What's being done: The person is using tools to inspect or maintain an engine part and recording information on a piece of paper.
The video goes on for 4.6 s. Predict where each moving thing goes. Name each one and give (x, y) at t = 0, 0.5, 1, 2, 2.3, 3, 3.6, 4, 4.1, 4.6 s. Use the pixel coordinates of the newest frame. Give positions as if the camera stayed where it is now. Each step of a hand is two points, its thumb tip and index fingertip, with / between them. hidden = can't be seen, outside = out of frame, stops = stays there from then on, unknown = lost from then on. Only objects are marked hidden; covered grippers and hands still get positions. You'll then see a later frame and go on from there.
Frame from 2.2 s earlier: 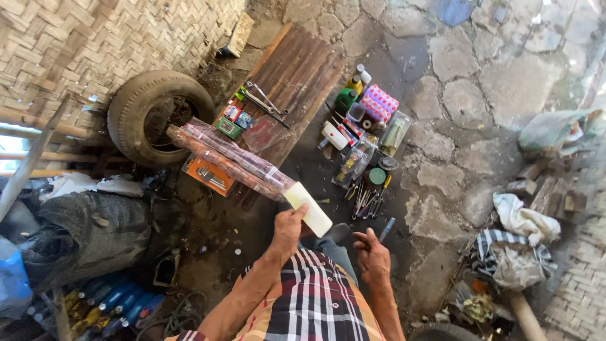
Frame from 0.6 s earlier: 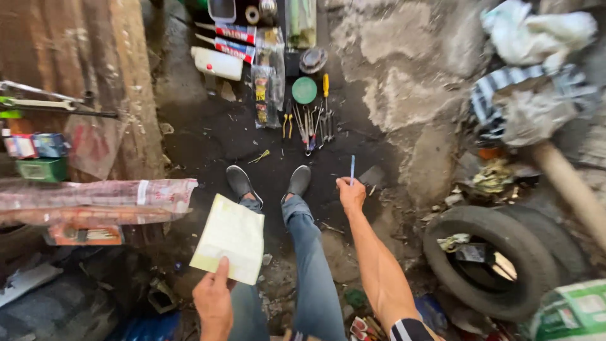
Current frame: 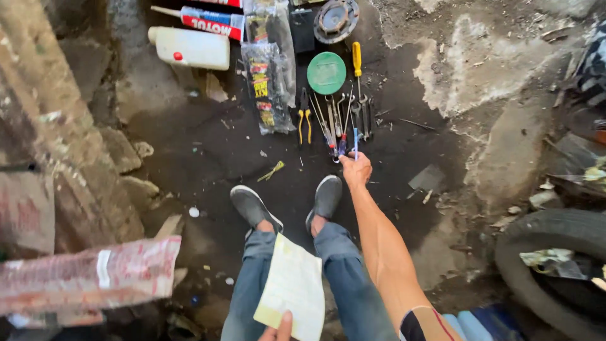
pale yellow paper sheet: (293, 289) (292, 279) (263, 287) hidden hidden hidden hidden hidden hidden hidden
blue ballpoint pen: (356, 144) (354, 140) (388, 157) hidden hidden hidden hidden hidden hidden hidden
long screwdriver with purple and red handle: (345, 134) (349, 135) (370, 148) hidden hidden hidden hidden hidden hidden hidden
left hand: (283, 309)/(280, 305) (279, 289)/(278, 283) (259, 320)/(255, 314) unknown
right hand: (341, 157)/(351, 154) (341, 152)/(351, 149) (359, 171)/(365, 163) unknown

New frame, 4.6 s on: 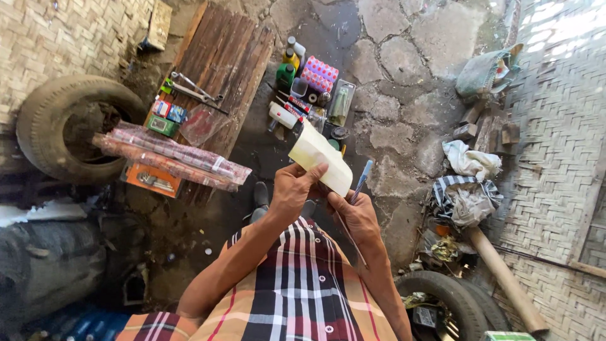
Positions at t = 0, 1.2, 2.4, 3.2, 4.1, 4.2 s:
pale yellow paper sheet: (321, 158) (315, 185) stops
blue ballpoint pen: (361, 183) (354, 208) (364, 234) (357, 229) (366, 226) (365, 226)
left hand: (319, 163)/(325, 165) (312, 185)/(321, 185) (313, 196)/(320, 196) stops
right hand: (334, 196)/(329, 198) (329, 217)/(328, 224) (326, 213)/(322, 208) (319, 209)/(316, 207) (325, 211)/(322, 208) (325, 210)/(321, 207)

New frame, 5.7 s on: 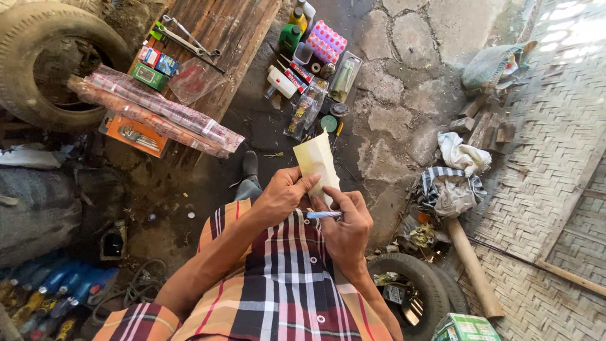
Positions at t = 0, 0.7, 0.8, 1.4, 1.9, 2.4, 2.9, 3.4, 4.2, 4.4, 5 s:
pale yellow paper sheet: (317, 164) (315, 164) (314, 164) (313, 163) (313, 161) (309, 163) (304, 151) (299, 136) (309, 151) (316, 157) (317, 160)
blue ballpoint pen: (325, 215) (315, 215) (315, 215) (327, 203) (304, 210) (328, 218) (352, 187) (321, 195) (334, 175) (334, 175) (383, 165)
long screwdriver with purple and red handle: hidden hidden hidden hidden hidden hidden (326, 187) (313, 187) (318, 168) (319, 164) (311, 150)
left hand: (315, 176)/(325, 180) (317, 173)/(323, 185) (317, 173)/(322, 186) (315, 174)/(318, 186) (315, 173)/(314, 188) (310, 167)/(311, 180) (296, 152)/(307, 158) (292, 140)/(302, 140) (312, 161)/(319, 159) (319, 163)/(323, 160) (309, 146)/(318, 149)
right hand: (315, 200)/(327, 186) (315, 197)/(323, 187) (316, 198)/(323, 187) (317, 199)/(324, 186) (316, 196)/(321, 189) (320, 194)/(325, 189) (344, 202)/(343, 200) (324, 211)/(323, 210) (323, 197)/(319, 199) (323, 197)/(319, 198) (366, 189)/(357, 187)

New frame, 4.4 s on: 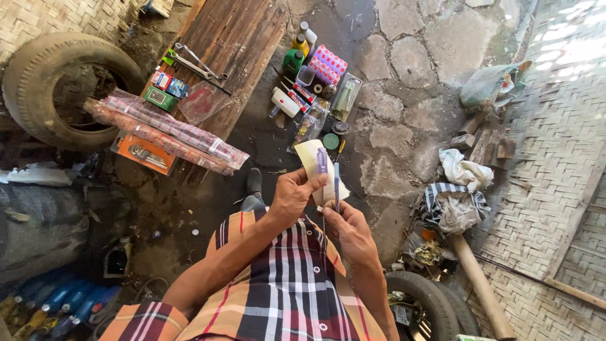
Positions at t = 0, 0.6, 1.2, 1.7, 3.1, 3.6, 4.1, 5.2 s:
pale yellow paper sheet: (320, 170) (321, 174) (318, 190) (318, 192) (316, 191) (317, 189) (318, 190) (291, 155)
blue ballpoint pen: (337, 188) (383, 177) (330, 165) (323, 167) (322, 211) (318, 208) (323, 208) (325, 203)
long screwdriver with purple and red handle: (323, 177) (315, 164) (324, 182) (323, 182) (321, 177) (323, 178) (323, 180) (289, 156)
left hand: (323, 176)/(327, 174) (313, 160)/(321, 163) (323, 186)/(328, 186) (323, 188)/(326, 188) (317, 179)/(320, 189) (320, 182)/(323, 184) (321, 190)/(324, 191) (292, 156)/(300, 155)
right hand: (327, 209)/(323, 210) (368, 200)/(359, 198) (339, 181)/(343, 172) (334, 179)/(339, 171) (332, 194)/(326, 183) (332, 195)/(327, 180) (336, 193)/(331, 176) (309, 207)/(307, 208)

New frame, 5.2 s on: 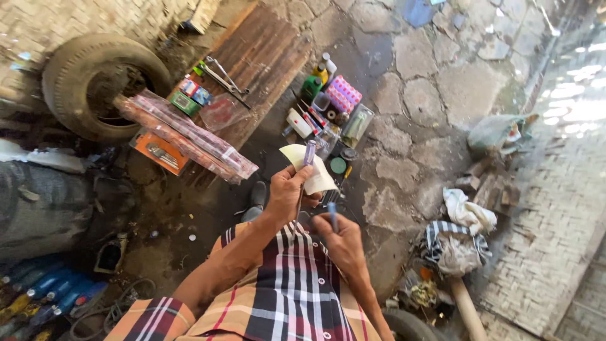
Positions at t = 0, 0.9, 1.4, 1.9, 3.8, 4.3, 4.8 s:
pale yellow paper sheet: (309, 168) (284, 173) (230, 209) (200, 200) (229, 206) hidden hidden
blue ballpoint pen: (333, 218) (340, 207) (335, 184) (317, 154) (248, 74) (245, 81) (245, 84)
long screwdriver with purple and red handle: (306, 169) (305, 180) (300, 164) (274, 129) (221, 45) (218, 53) (224, 55)
left hand: (310, 169)/(316, 170) (276, 175)/(289, 173) (224, 213)/(235, 208) (190, 208)/(204, 203) (230, 217)/(241, 219) unknown
right hand: (319, 219)/(316, 220) (320, 220)/(318, 222) (319, 199)/(318, 201) (303, 170)/(303, 172) (248, 78)/(252, 81) (245, 83)/(251, 86) (249, 85)/(252, 86)

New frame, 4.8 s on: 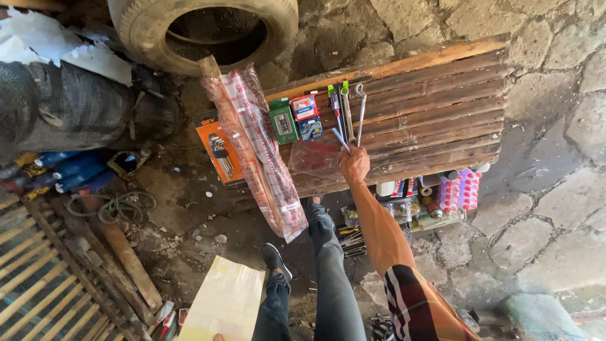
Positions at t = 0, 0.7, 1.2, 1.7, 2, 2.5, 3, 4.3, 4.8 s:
pale yellow paper sheet: hidden (220, 281) (203, 269) (183, 278) (164, 288) (185, 290) (250, 329) (301, 310) (291, 264)
blue ballpoint pen: (341, 140) (355, 161) (383, 236) (360, 290) (350, 322) outside outside (317, 316) (325, 265)
right hand: (343, 148)/(346, 147) (357, 165)/(360, 169) (379, 235)/(373, 237) (355, 291)/(346, 286) (342, 320)/(332, 314) outside/(314, 331) outside (310, 313)/(306, 309) (319, 264)/(316, 262)

